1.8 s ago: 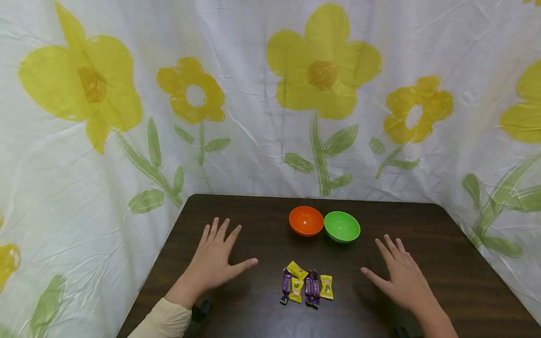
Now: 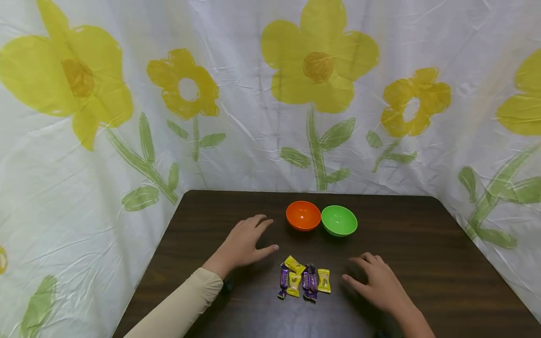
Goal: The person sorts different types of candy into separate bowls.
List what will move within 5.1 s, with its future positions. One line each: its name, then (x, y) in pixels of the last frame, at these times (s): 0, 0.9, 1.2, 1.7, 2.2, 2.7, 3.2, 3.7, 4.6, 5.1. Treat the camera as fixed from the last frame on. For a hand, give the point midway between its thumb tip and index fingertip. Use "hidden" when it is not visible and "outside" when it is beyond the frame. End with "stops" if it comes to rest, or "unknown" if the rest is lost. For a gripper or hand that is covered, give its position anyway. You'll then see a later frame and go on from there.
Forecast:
yellow wrapped candy: (324, 281) (324, 281) (324, 281) (323, 281) (328, 286) (329, 292) (330, 292) (334, 280) (331, 243) (322, 226)
left hand: (272, 234) (293, 219) (297, 217) stops
right hand: (341, 269) (323, 284) (323, 288) (323, 285) (326, 291) (326, 296) (326, 296) (332, 285) (328, 248) (320, 231)

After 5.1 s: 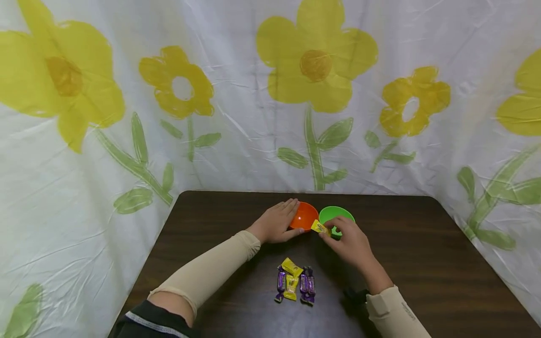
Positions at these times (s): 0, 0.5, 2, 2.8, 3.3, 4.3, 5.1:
yellow wrapped candy: (320, 228) (312, 218) (299, 222) stops
right hand: (318, 233) (311, 222) (302, 251) (289, 270) (287, 272) (287, 271) (293, 264)

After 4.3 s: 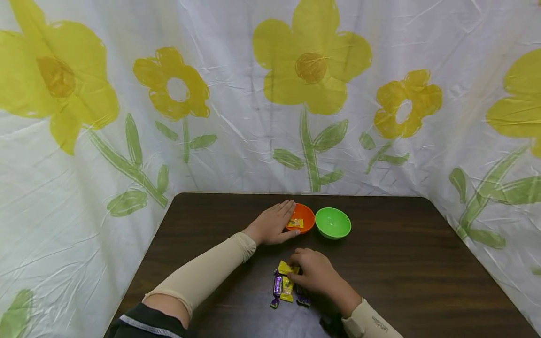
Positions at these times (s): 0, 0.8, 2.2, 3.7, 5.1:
yellow wrapped candy: (287, 269) (293, 263) (319, 244) (303, 227) (303, 227)
right hand: (284, 272) (289, 266) (316, 248) (305, 221) (291, 268)

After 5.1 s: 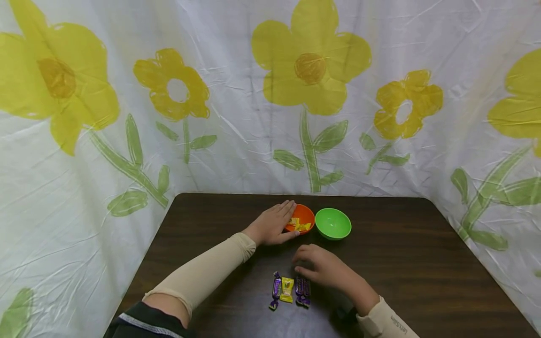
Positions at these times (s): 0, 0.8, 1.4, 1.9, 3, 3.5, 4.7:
yellow wrapped candy: (287, 289) (287, 289) (286, 294) (287, 296) (286, 293) (291, 286) (319, 248)
right hand: (291, 269) (286, 291) (282, 292) (283, 294) (283, 295) (288, 288) (317, 252)

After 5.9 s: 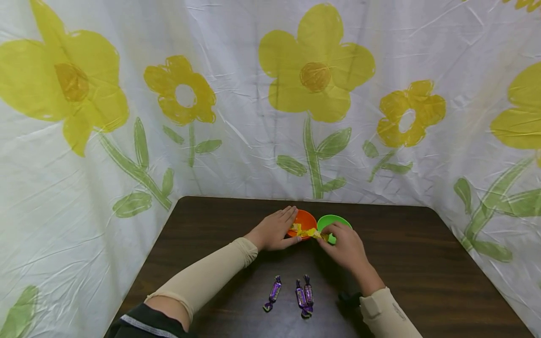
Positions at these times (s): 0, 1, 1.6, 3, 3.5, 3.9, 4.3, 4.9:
yellow wrapped candy: (315, 234) (310, 232) (307, 231) stops
right hand: (317, 239) (305, 232) (305, 234) (329, 231) (336, 228) stops

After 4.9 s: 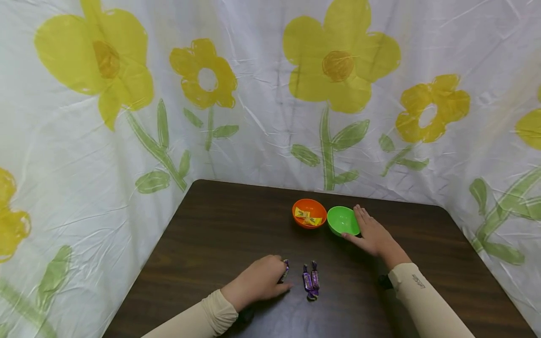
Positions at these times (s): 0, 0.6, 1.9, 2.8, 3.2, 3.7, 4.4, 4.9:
purple wrapped candy: (283, 270) (286, 271) (293, 268) (306, 246) (314, 238) (322, 227) (338, 217) (343, 227)
left hand: (281, 286) (277, 279) (285, 269) (298, 249) (307, 242) (315, 231) (334, 215) (335, 215)

